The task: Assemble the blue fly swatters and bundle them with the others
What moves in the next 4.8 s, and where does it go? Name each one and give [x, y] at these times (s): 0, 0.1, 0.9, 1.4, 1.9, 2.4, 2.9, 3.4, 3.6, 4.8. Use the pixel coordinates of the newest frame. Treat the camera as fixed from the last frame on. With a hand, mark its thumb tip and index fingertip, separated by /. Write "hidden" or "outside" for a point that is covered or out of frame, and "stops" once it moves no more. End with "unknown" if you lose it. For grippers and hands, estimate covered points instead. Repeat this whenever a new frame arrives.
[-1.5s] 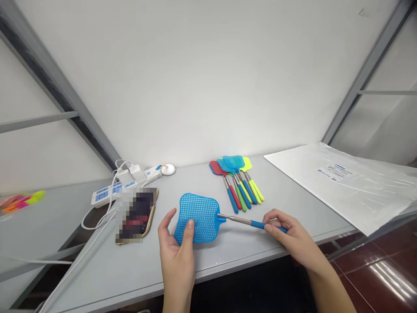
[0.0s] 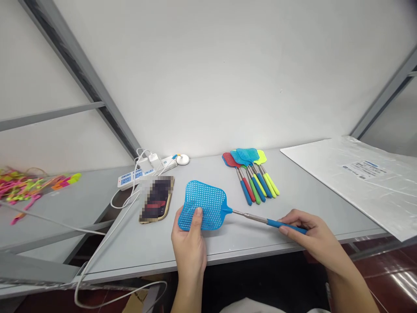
blue mesh fly swatter head: [205, 206] [210, 209] [198, 204] [182, 213] [184, 208] [175, 208] [185, 199] [191, 219] [186, 228] [172, 203]
telescopic metal handle with blue grip: [269, 222] [266, 233] [265, 221] [255, 220] [251, 222] [245, 237] [254, 228] [263, 236] [258, 231] [338, 213]
left hand: [198, 208]/[190, 201] [207, 211]/[204, 204] [208, 210]/[209, 206] [192, 215]/[190, 210] [194, 214]/[195, 211] [184, 218]/[199, 212] [197, 212]/[210, 207] [227, 228]/[228, 220] [222, 230]/[221, 222] [195, 203]/[200, 199]
right hand: [278, 227]/[278, 229] [276, 232]/[276, 233] [277, 222]/[273, 223] [270, 226]/[266, 219] [263, 229]/[256, 224] [251, 247]/[244, 245] [257, 236]/[250, 233] [243, 230]/[238, 234] [243, 229]/[244, 237] [309, 196]/[292, 203]

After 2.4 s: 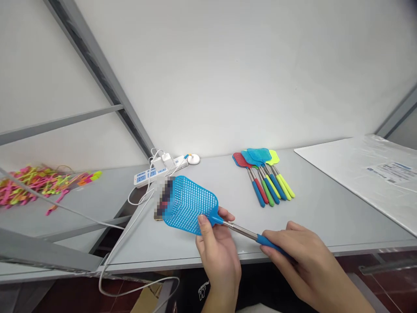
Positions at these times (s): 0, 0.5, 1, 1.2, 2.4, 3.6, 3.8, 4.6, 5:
blue mesh fly swatter head: [191, 206] [200, 198] [206, 218] [201, 226] [185, 201] [127, 212] [124, 201] [132, 175] [126, 193]
telescopic metal handle with blue grip: [261, 239] [271, 230] [281, 239] [275, 234] [368, 220] [321, 214] [313, 209] [276, 193] [295, 205]
left hand: [199, 217]/[213, 212] [213, 211]/[225, 206] [242, 229]/[242, 220] [237, 230]/[235, 222] [210, 202]/[214, 198] [169, 208]/[179, 204] [186, 200]/[195, 197] [216, 182]/[222, 184] [164, 193]/[178, 191]
right hand: [268, 250]/[260, 247] [274, 239]/[266, 236] [259, 232]/[254, 236] [259, 231]/[259, 239] [332, 199]/[312, 207] unknown

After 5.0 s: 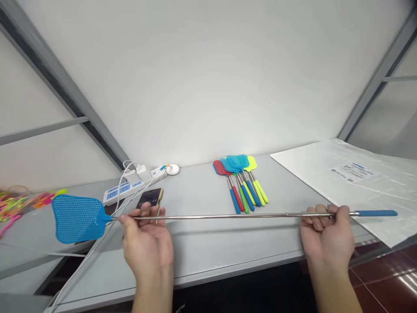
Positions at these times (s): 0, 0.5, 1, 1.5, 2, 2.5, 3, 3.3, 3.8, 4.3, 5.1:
blue mesh fly swatter head: [79, 219] [156, 212] [188, 223] [191, 224] [146, 227] [161, 195] [232, 162] [228, 163] [228, 162] [185, 180] [197, 177]
telescopic metal handle with blue grip: [261, 216] [293, 213] [312, 231] [277, 217] [246, 232] [229, 231] [249, 182] hidden hidden hidden hidden
bunch of colorful fly swatters: [240, 182] [240, 182] [240, 182] [240, 182] [240, 182] [240, 182] [240, 182] [236, 182] [237, 181] [205, 185] [209, 182]
left hand: [127, 215]/[143, 210] [146, 215]/[159, 204] [184, 222]/[194, 213] [192, 223]/[196, 211] [153, 230]/[164, 220] [190, 208]/[194, 202] [230, 234]/[228, 213] [233, 237]/[231, 219] [232, 237]/[230, 221] [230, 232]/[229, 218] [210, 182]/[204, 169]
right hand: [337, 203]/[332, 211] [338, 204]/[331, 211] [355, 224]/[334, 238] [269, 214]/[255, 208] [272, 220]/[266, 231] [241, 245]/[234, 241] [252, 184]/[253, 192] [242, 186]/[253, 187] [230, 182]/[241, 173] [210, 196]/[206, 184] [212, 187]/[210, 175]

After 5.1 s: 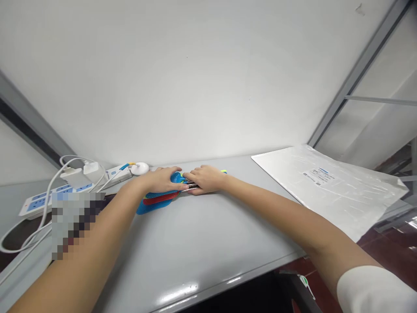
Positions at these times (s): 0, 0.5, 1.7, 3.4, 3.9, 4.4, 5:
blue mesh fly swatter head: [171, 181] [166, 186] [167, 168] hidden hidden [159, 162] [154, 174]
bunch of colorful fly swatters: [185, 186] [187, 180] [186, 171] hidden hidden [182, 170] [181, 178]
left hand: [186, 187]/[180, 170] [191, 191]/[188, 180] [177, 189]/[180, 172] unknown
right hand: [188, 192]/[187, 178] [191, 189]/[192, 177] [178, 189]/[179, 176] unknown

